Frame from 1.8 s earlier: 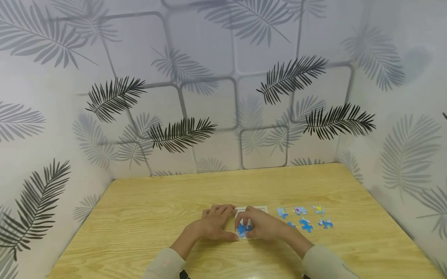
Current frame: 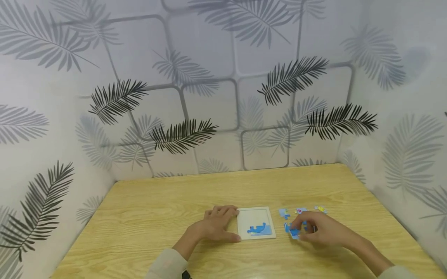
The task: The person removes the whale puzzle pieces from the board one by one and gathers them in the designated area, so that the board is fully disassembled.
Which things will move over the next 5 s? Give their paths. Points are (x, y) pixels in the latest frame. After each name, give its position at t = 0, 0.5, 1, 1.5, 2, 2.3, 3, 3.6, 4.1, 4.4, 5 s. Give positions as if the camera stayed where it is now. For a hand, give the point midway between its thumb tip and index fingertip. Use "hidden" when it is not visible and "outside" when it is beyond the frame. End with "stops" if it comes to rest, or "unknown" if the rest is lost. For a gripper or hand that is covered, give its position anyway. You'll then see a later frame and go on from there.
blue corner puzzle piece: (295, 233) (296, 242) stops
blue edge puzzle piece: (256, 229) (256, 229) (256, 229) (256, 229) (256, 229) (256, 229) (254, 230) (257, 228) (277, 223) (292, 224) (310, 235)
right hand: (290, 226) (293, 234) (292, 236) (287, 228) (263, 218) (254, 220) (251, 225) (253, 220) (273, 217) (286, 217) (304, 228)

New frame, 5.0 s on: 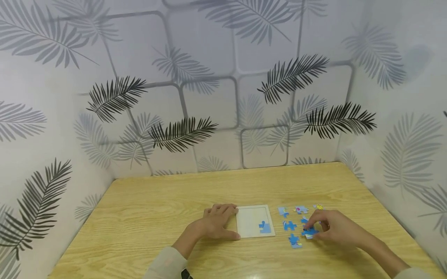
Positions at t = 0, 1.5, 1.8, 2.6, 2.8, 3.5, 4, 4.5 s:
light blue corner puzzle piece: (265, 228) (265, 228) (265, 228) (264, 228) (265, 227) (296, 222) (316, 227) (329, 230)
right hand: (303, 226) (268, 217) (261, 219) (260, 223) (260, 221) (292, 216) (309, 219) (321, 222)

